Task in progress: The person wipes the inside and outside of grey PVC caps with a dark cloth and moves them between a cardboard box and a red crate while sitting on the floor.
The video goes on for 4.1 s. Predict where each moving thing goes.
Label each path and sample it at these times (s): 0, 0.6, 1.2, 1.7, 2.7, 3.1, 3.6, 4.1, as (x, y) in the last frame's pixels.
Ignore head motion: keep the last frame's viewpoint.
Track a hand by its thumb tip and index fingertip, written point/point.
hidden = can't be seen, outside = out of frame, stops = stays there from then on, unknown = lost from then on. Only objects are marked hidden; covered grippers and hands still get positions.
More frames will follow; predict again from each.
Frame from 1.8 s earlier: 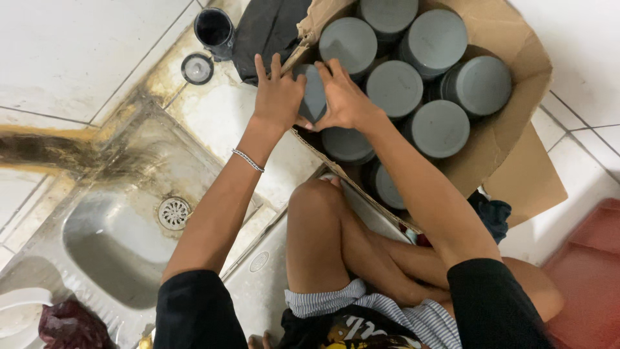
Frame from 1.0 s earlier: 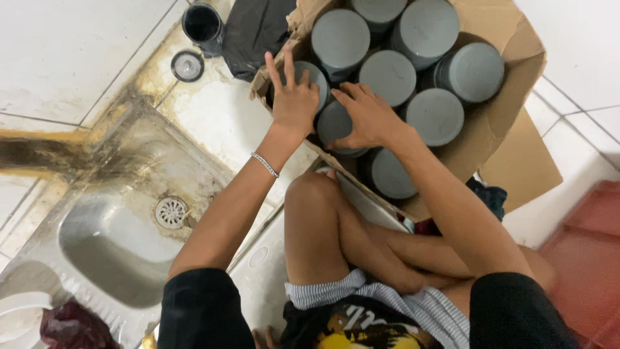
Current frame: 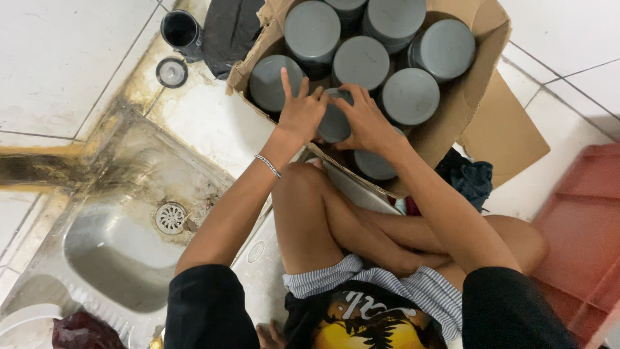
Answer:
left hand: (312, 134)/(325, 93) (325, 136)/(337, 112) (461, 167)/(467, 151) (587, 223)/(601, 212) outside outside outside outside
right hand: (338, 148)/(332, 102) (348, 155)/(351, 111) (480, 180)/(483, 165) (613, 246)/outside outside outside outside outside

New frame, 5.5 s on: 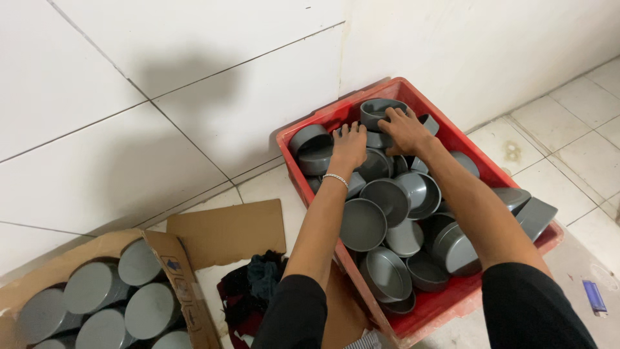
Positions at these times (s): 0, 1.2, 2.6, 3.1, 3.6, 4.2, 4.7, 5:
grey PVC cap: hidden hidden hidden (413, 236) (400, 236) (302, 237) (240, 281) (244, 300)
wide grey PVC cap: (384, 113) (406, 182) (428, 224) (416, 237) stops
left hand: (362, 153)/(362, 127) (395, 191)/(401, 160) (437, 261)/(422, 193) (406, 276)/(401, 202) (397, 274)/(383, 201) (306, 275)/(294, 217) (257, 310)/(229, 269) (259, 324)/(228, 295)
right hand: (388, 152)/(382, 127) (413, 210)/(415, 177) (438, 190)/(423, 186) (417, 212)/(422, 196) (405, 279)/(392, 212) (319, 272)/(292, 232) (260, 314)/(229, 259) (271, 319)/(236, 269)

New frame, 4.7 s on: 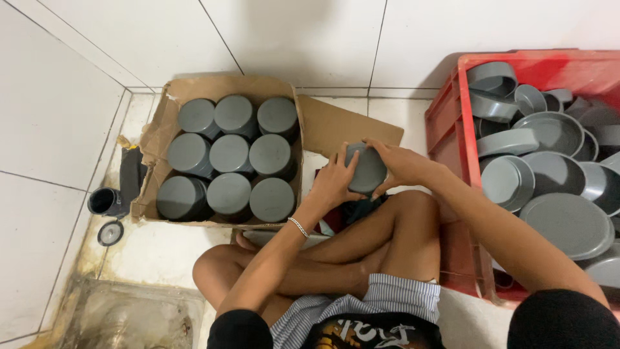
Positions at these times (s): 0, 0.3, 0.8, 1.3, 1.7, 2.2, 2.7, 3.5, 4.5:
grey PVC cap: (363, 168) (346, 189) (334, 197) (345, 197) (344, 197) (342, 193) (344, 197) stops
dark blue cloth: (363, 206) (365, 196) (367, 184) (364, 187) (337, 201) (336, 192) (356, 189) (335, 196) (336, 195)
left hand: (360, 201)/(356, 154) (349, 215)/(336, 177) (342, 220)/(324, 188) (350, 223)/(328, 181) (338, 219)/(322, 189) (344, 221)/(324, 188) (344, 222)/(324, 189) (338, 218)/(324, 188) (337, 220)/(324, 188)
right hand: (371, 201)/(365, 144) (361, 217)/(349, 162) (366, 189)/(368, 171) (362, 188)/(362, 171) (335, 210)/(333, 197) (340, 199)/(337, 185) (353, 199)/(358, 185) (335, 204)/(336, 185) (335, 205)/(338, 184)

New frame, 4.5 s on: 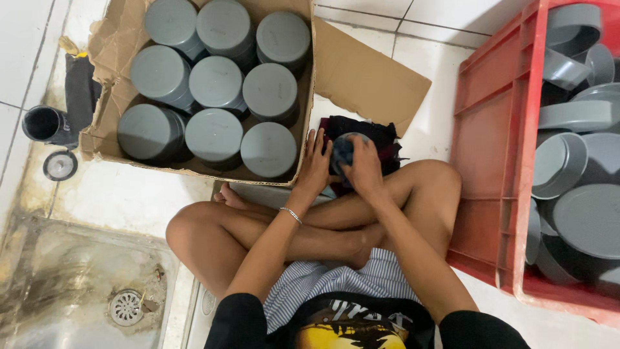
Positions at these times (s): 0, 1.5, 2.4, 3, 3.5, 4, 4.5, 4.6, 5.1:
dark blue cloth: (344, 153) (365, 159) (366, 162) (358, 154) (361, 152) (367, 154) (363, 167) (368, 156) (366, 164)
right hand: (341, 164)/(349, 140) (364, 153)/(367, 141) (360, 161)/(368, 149) (352, 156)/(355, 143) (357, 147)/(361, 135) (363, 161)/(362, 137) (355, 170)/(361, 154) (361, 155)/(370, 138) (360, 166)/(366, 150)

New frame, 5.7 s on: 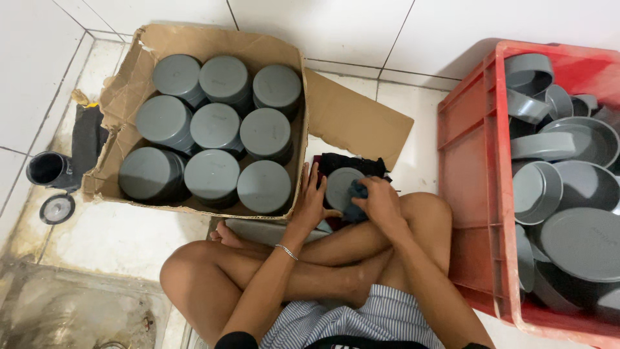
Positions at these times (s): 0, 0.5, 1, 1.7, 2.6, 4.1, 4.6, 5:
dark blue cloth: (356, 199) (345, 203) (334, 200) (346, 200) (357, 186) (332, 183) (354, 180) (350, 202)
right hand: (354, 200)/(359, 185) (338, 215)/(345, 197) (330, 210)/(333, 194) (342, 212)/(344, 197) (354, 189)/(360, 167) (329, 198)/(333, 168) (351, 192)/(356, 168) (347, 220)/(346, 195)

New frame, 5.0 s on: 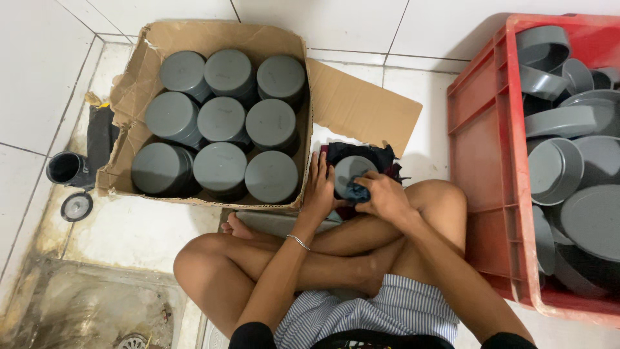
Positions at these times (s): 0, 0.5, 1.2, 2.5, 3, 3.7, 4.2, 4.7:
dark blue cloth: (358, 190) (345, 192) (348, 190) (377, 169) (382, 171) (381, 174) (367, 179) (375, 179)
left hand: (348, 202)/(332, 167) (340, 194)/(329, 167) (342, 198)/(330, 168) (349, 187)/(337, 165) (355, 189)/(355, 158) (351, 185)/(342, 161) stops
right hand: (356, 208)/(354, 183) (342, 207)/(339, 179) (341, 205)/(345, 184) (375, 171)/(385, 152) (374, 180)/(381, 153) (374, 178)/(379, 156) (362, 179)/(359, 160) (368, 176)/(369, 159)

